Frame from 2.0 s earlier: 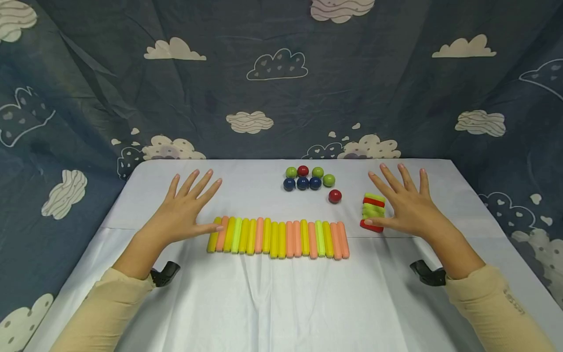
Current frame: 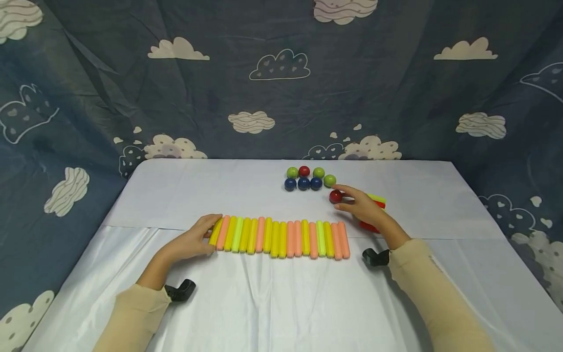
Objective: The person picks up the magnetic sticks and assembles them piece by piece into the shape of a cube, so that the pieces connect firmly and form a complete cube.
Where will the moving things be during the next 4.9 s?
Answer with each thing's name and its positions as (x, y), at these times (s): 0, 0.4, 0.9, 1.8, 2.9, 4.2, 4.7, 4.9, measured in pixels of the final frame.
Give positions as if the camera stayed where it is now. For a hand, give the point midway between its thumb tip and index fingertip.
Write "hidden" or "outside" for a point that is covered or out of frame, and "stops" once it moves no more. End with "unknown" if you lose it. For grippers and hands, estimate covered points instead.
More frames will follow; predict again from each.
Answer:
long yellow magnetic stick: (216, 233) (215, 224) (241, 206) (262, 210) (257, 206) (262, 214) (258, 227) (252, 228)
red magnetic ball: (336, 197) (337, 201) (313, 189) (277, 188) (256, 179) (265, 186) (258, 196) (249, 193)
long pink magnetic stick: (344, 241) (344, 241) (344, 241) (344, 241) (347, 230) (294, 189) (289, 196) (280, 192)
left hand: (228, 230) (227, 220) (252, 205) (271, 205) (263, 196) (272, 200) (279, 192) (273, 190)
right hand: (340, 196) (340, 199) (319, 188) (313, 197) (352, 226) (299, 190) (295, 195) (312, 190)

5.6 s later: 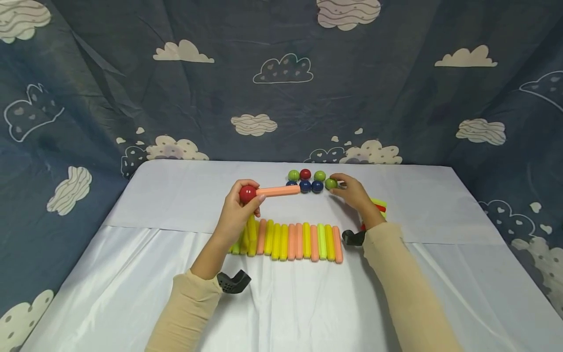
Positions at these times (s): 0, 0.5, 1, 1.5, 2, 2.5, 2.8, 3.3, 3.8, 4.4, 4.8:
long yellow magnetic stick: (252, 229) (251, 229) (253, 230) (253, 232) (250, 231) (248, 230) (248, 230) (255, 227) (269, 219) (274, 205) (272, 208)
long pink magnetic stick: (278, 192) (278, 192) (278, 193) (278, 194) (276, 193) (273, 191) (276, 192) (277, 188) (274, 182) (260, 179) (253, 185)
green magnetic ball: (331, 183) (326, 177) (308, 191) (308, 191) (306, 189) (303, 186) (305, 187) (307, 181) (299, 166) (270, 160) (257, 165)
long pink magnetic stick: (338, 244) (338, 244) (338, 244) (338, 244) (338, 245) (343, 243) (332, 225) (317, 206) (312, 184) (291, 171) (279, 170)
right hand: (338, 183) (333, 177) (318, 189) (327, 198) (340, 235) (343, 232) (334, 217) (320, 202) (317, 182) (295, 170) (285, 169)

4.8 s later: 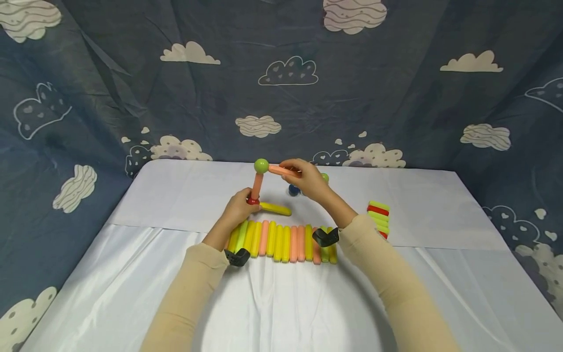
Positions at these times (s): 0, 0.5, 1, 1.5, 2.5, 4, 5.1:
green magnetic ball: (261, 166) (257, 167) (253, 165) (253, 165) (251, 165) (251, 167) (249, 178)
long pink magnetic stick: (283, 171) (281, 170) (278, 167) (278, 166) (276, 165) (271, 175) (270, 179)
dark blue magnetic ball: (294, 190) (294, 190) (294, 190) (295, 189) (301, 164) (289, 181) (290, 178)
dark blue magnetic ball: (307, 189) (307, 189) (307, 189) (311, 191) (318, 195) hidden hidden
green magnetic ball: (297, 177) (297, 177) (297, 177) (297, 177) (297, 177) (305, 183) (305, 196)
left hand: (268, 201) (273, 168) (273, 164) (272, 164) (270, 162) (266, 165) (282, 207)
right hand: (289, 171) (288, 170) (299, 178) (300, 188) (311, 163) (311, 182) (312, 193)

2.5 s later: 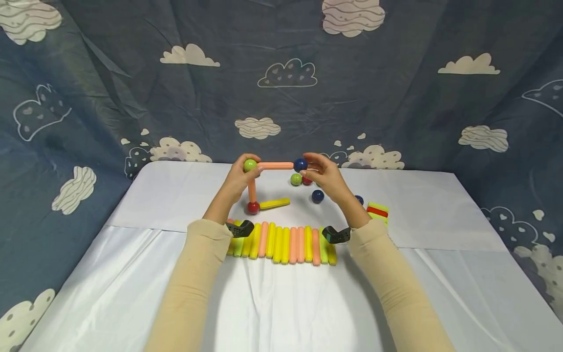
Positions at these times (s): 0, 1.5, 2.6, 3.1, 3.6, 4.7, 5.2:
green magnetic ball: (251, 166) (250, 168) (249, 180) (253, 177) stops
long pink magnetic stick: (275, 166) (271, 176) (269, 180) (273, 180) stops
dark blue magnetic ball: (300, 165) (288, 183) (289, 180) stops
green magnetic ball: (296, 179) (304, 185) (304, 197) (303, 202) (300, 209) stops
long yellow magnetic stick: (332, 250) (332, 250) (332, 250) (332, 250) (332, 250) (318, 189) (300, 187)
left hand: (270, 164) (266, 167) (281, 209) (281, 208) (279, 206) (268, 201) (267, 200)
right hand: (310, 165) (310, 183) (311, 195) (311, 201) (333, 231) (324, 182) (306, 178)

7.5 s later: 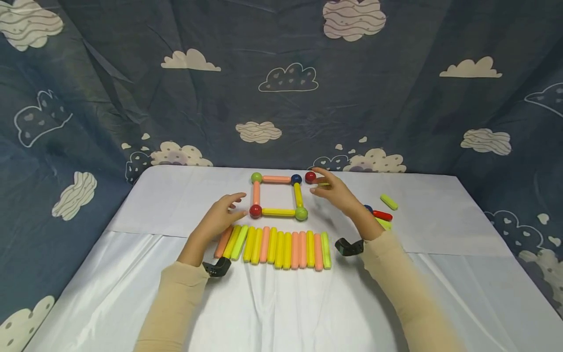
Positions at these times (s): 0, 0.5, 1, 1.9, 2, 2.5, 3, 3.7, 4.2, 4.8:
dark blue magnetic ball: (345, 195) (355, 202) stops
long pink magnetic stick: (223, 242) (223, 242) (217, 240) (238, 192) (245, 189) (268, 181) (271, 182) (272, 192) (274, 184) (277, 182)
short red magnetic stick: (380, 240) (380, 240) (376, 242) (306, 194) (299, 192) (290, 198) (290, 199) (290, 199) (291, 202) (292, 204)
left hand: (256, 204) (240, 233) (232, 229) (245, 183) (251, 179) (272, 171) (277, 169) (286, 186) (283, 178) (277, 171)
right hand: (320, 179) (375, 217) (380, 241) (312, 194) (306, 193) (296, 199) (296, 200) (297, 196) (294, 192) (289, 186)

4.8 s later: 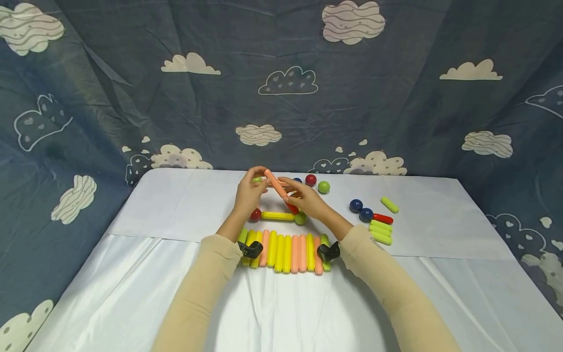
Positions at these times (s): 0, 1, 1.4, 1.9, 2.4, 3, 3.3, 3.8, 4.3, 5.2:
long yellow magnetic stick: (233, 244) (233, 244) (233, 244) (233, 244) (233, 244) (233, 244) (233, 246) (229, 244) (232, 218) (253, 205)
left hand: (277, 174) (271, 189) (272, 191) (275, 193) (275, 194) (251, 204) (248, 232) (245, 232) (245, 209) (265, 196)
right hand: (289, 189) (286, 193) (286, 194) (286, 196) (294, 191) (349, 194) (368, 207) (371, 210) (376, 205) (376, 203)

